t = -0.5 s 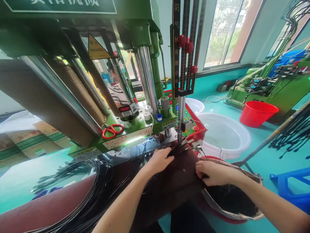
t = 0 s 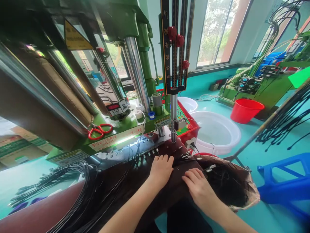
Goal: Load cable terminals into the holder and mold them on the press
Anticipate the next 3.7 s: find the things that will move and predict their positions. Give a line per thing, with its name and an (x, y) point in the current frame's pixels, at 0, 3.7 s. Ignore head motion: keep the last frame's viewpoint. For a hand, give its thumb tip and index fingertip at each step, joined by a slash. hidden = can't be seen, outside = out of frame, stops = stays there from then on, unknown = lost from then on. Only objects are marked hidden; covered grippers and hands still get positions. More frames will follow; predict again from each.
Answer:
left hand: (172, 167)/(172, 161) (79, 185)/(80, 175)
right hand: (190, 180)/(183, 178) (175, 171)/(175, 175)

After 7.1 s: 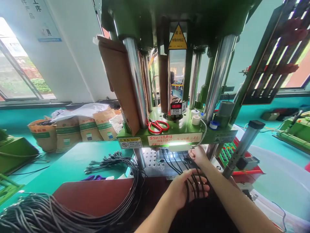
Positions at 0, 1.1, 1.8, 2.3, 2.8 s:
black cable bunch with molded ends: (191, 181) (186, 225) (96, 176) (120, 168) hidden
dark metal terminal holder bar: (175, 151) (180, 165) (189, 168) (185, 172) (186, 173)
left hand: (191, 170)/(199, 172) outside (103, 159)/(98, 163) (121, 161)/(120, 169) outside/(179, 232)
right hand: (189, 141)/(186, 144) (202, 158)/(201, 161) (207, 165)/(206, 165) (202, 167)/(205, 167) (215, 177)/(210, 175)

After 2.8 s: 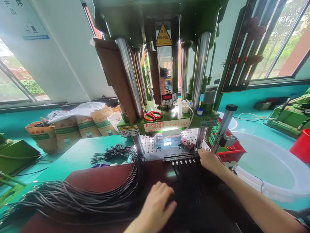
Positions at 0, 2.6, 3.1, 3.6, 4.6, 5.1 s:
black cable bunch with metal terminals: (187, 176) (175, 152) (174, 153) stops
left hand: (172, 200)/(172, 194) (176, 143)/(177, 145) (175, 143)/(176, 144) (166, 149)/(165, 145) (129, 206)/(124, 187) (144, 182)/(144, 162)

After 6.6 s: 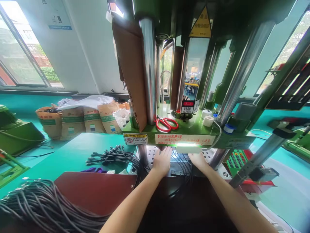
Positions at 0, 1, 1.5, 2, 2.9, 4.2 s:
left hand: (170, 161)/(172, 152) (168, 151)/(168, 148) (167, 151)/(169, 149) (173, 152)/(172, 150) (173, 148)/(173, 150) (179, 155)/(177, 148)

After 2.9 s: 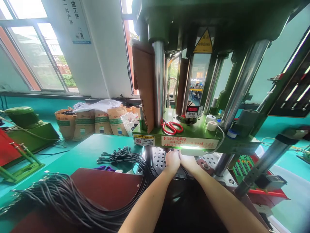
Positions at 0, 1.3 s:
left hand: (178, 152)/(178, 154) (184, 158)/(182, 151)
right hand: (177, 153)/(178, 152) (186, 155)/(186, 156)

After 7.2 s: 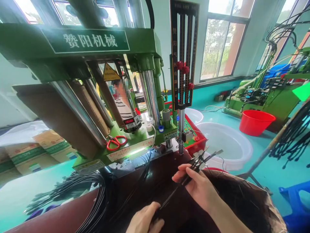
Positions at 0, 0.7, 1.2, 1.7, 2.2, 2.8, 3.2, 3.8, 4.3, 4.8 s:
bunch of black cables with silver plugs: (189, 175) (196, 178) (200, 179) (206, 180) (212, 183) (212, 188) (211, 186) (219, 186) (213, 188) (171, 232)
left hand: (163, 218)/(166, 210) (186, 177)/(185, 186) (187, 182)/(186, 188) (192, 185)/(193, 197) (207, 188)/(209, 196) (199, 188)/(198, 201) (183, 174)/(184, 176) (192, 193)/(191, 197) outside outside
right hand: (188, 167)/(182, 167) (195, 173)/(198, 194) (209, 174)/(204, 183) (214, 166)/(205, 166) (216, 170)/(202, 165) (208, 176)/(199, 181) (205, 173)/(197, 176) (217, 173)/(204, 172) (206, 178)/(207, 192) outside

